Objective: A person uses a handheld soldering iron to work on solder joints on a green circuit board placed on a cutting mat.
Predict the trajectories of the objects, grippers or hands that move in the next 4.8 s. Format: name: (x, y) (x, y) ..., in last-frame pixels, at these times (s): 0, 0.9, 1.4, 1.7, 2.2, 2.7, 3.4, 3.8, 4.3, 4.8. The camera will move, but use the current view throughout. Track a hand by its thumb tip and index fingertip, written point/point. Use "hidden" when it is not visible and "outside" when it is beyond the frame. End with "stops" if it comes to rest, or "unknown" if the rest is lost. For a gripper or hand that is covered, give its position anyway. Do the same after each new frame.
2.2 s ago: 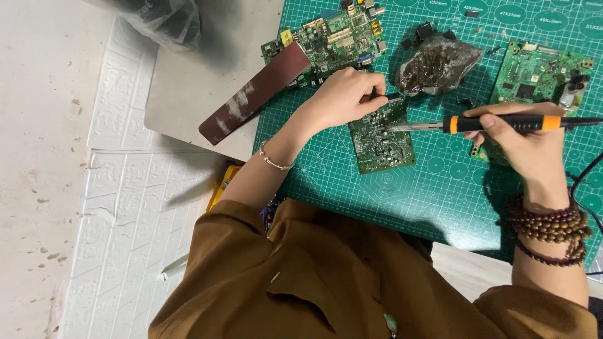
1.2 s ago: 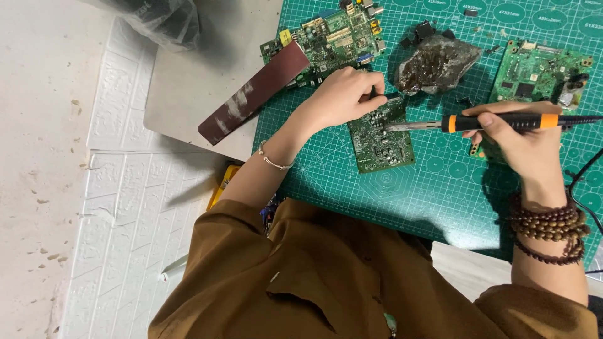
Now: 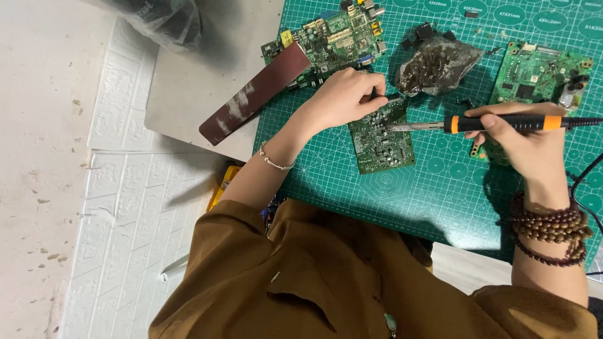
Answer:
black and orange soldering iron: (476, 124) (474, 124) (473, 124) (464, 126) (463, 125) (538, 117) (496, 132) (482, 139) (455, 170) (429, 177)
left hand: (385, 102)/(379, 101) (385, 102)/(379, 101) (390, 102)/(378, 102) (391, 101)/(379, 101) (391, 99)/(380, 99) (372, 64)/(360, 81) (391, 87)/(381, 97) (395, 91)/(383, 99) (406, 99)/(397, 97) (415, 112)/(395, 105)
right hand: (478, 116)/(470, 111) (478, 117)/(469, 112) (484, 122)/(470, 112) (472, 124)/(459, 111) (474, 125)/(456, 110) (561, 107)/(539, 106) (518, 126)/(498, 122) (500, 124)/(481, 127) (445, 147)/(409, 124) (417, 166)/(381, 137)

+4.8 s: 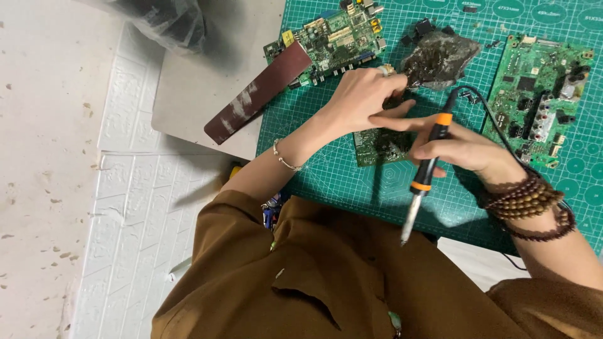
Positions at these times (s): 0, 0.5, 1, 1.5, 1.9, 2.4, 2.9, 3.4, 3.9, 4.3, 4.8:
black and orange soldering iron: (427, 169) (406, 174) (476, 139) (484, 126) (485, 130) (487, 131) (481, 126) (480, 123) stops
left hand: (413, 106)/(393, 99) (416, 105)/(398, 99) (385, 75)/(382, 73) (388, 106)/(381, 95) (386, 109)/(380, 92) (384, 112)/(381, 94) (388, 112)/(388, 95) stops
right hand: (414, 158)/(378, 130) (395, 165)/(352, 138) (484, 127)/(462, 131) (491, 112)/(473, 115) (490, 111)/(472, 119) (493, 114)/(477, 120) (485, 109)/(468, 114) (484, 105)/(466, 110) (483, 105)/(464, 111) (483, 102)/(467, 110) (469, 116)/(462, 111)

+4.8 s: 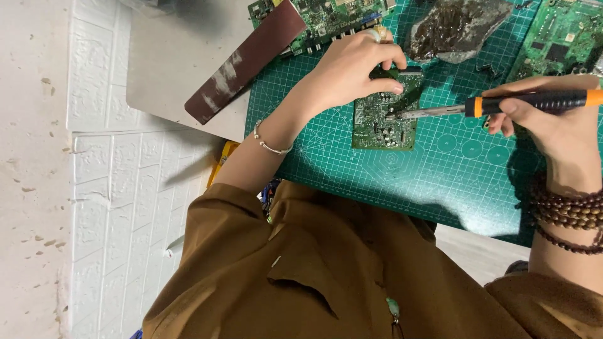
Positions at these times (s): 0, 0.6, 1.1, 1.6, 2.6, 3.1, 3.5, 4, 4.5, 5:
black and orange soldering iron: (501, 105) (504, 103) (503, 103) (507, 109) (503, 116) (503, 122) stops
right hand: (495, 96)/(486, 90) (506, 84)/(492, 92) (505, 84)/(488, 91) (509, 94)/(497, 98) (505, 104)/(492, 104) (504, 111)/(491, 103) (497, 118)/(486, 111) stops

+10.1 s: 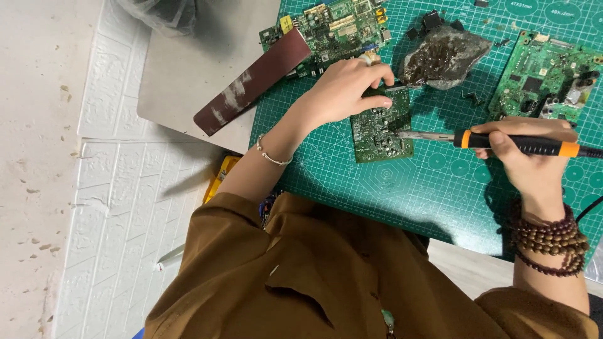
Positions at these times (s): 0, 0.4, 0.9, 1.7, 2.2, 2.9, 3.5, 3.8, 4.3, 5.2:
black and orange soldering iron: (487, 141) (489, 141) (490, 140) (490, 140) (490, 140) (489, 139) (492, 139) (491, 136) (491, 130) (494, 128)
right hand: (487, 130)/(473, 127) (489, 127)/(477, 127) (490, 128)/(477, 128) (492, 127)/(477, 127) (492, 127)/(478, 125) (491, 127)/(479, 127) (493, 124)/(481, 125) (492, 126)/(478, 123) (491, 117)/(480, 120) (495, 112)/(486, 116)

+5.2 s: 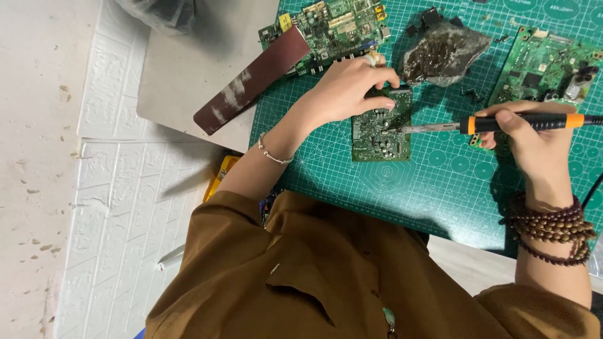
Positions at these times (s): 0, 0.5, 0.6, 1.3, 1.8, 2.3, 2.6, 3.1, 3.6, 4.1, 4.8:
right hand: (494, 108)/(485, 112) (494, 109)/(481, 113) (492, 109)/(481, 113) (492, 111)/(481, 114) (487, 111)/(476, 115) (488, 109)/(477, 113) (489, 111)/(478, 114) (488, 112)/(479, 115) (487, 111)/(475, 115) (489, 116)/(477, 117) (484, 121)/(474, 120)

